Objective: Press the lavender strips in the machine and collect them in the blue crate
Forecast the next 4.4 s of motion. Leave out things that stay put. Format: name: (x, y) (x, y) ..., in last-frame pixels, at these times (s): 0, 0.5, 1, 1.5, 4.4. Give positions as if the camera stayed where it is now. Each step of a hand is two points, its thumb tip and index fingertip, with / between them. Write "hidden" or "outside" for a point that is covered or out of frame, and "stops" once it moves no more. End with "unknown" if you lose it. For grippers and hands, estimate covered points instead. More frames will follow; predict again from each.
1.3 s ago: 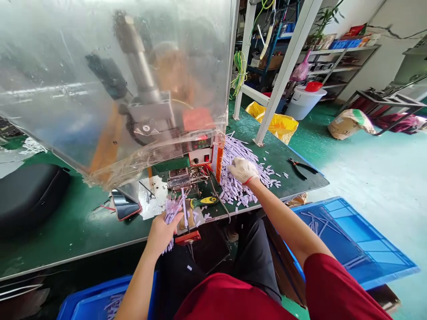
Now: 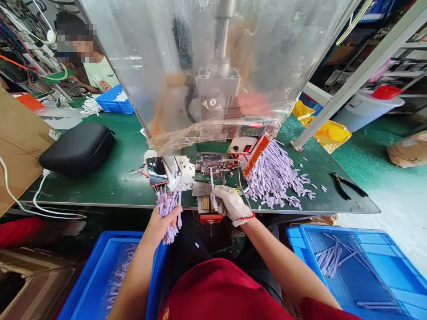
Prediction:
bundle of lavender strips: (169, 212) (169, 212) (180, 211) (183, 208) (140, 237)
lavender strip: (213, 188) (211, 189) (201, 193) (202, 200) hidden
left hand: (180, 206)/(176, 219) (180, 206)/(174, 222) (192, 211)/(190, 213) (198, 208)/(191, 215) (147, 222)/(148, 225)
right hand: (212, 189)/(214, 197) (210, 187)/(211, 197) (210, 187)/(211, 189) (277, 171)/(267, 182) (224, 183)/(228, 190)

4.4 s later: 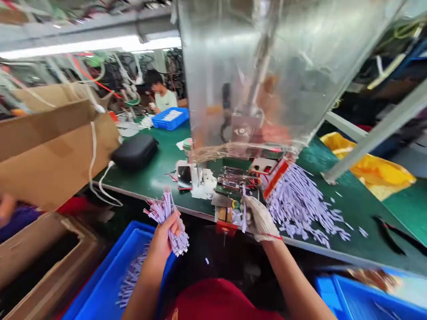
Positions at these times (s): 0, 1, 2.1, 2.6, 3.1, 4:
bundle of lavender strips: (170, 224) (183, 217) (228, 201) (223, 215) (217, 233) (197, 267)
lavender strip: (244, 210) (230, 203) hidden hidden hidden (219, 254)
left hand: (178, 213)/(177, 217) (195, 212)/(194, 219) (229, 209)/(226, 211) unknown
right hand: (244, 196)/(247, 205) (231, 191)/(233, 199) (264, 214)/(259, 217) unknown

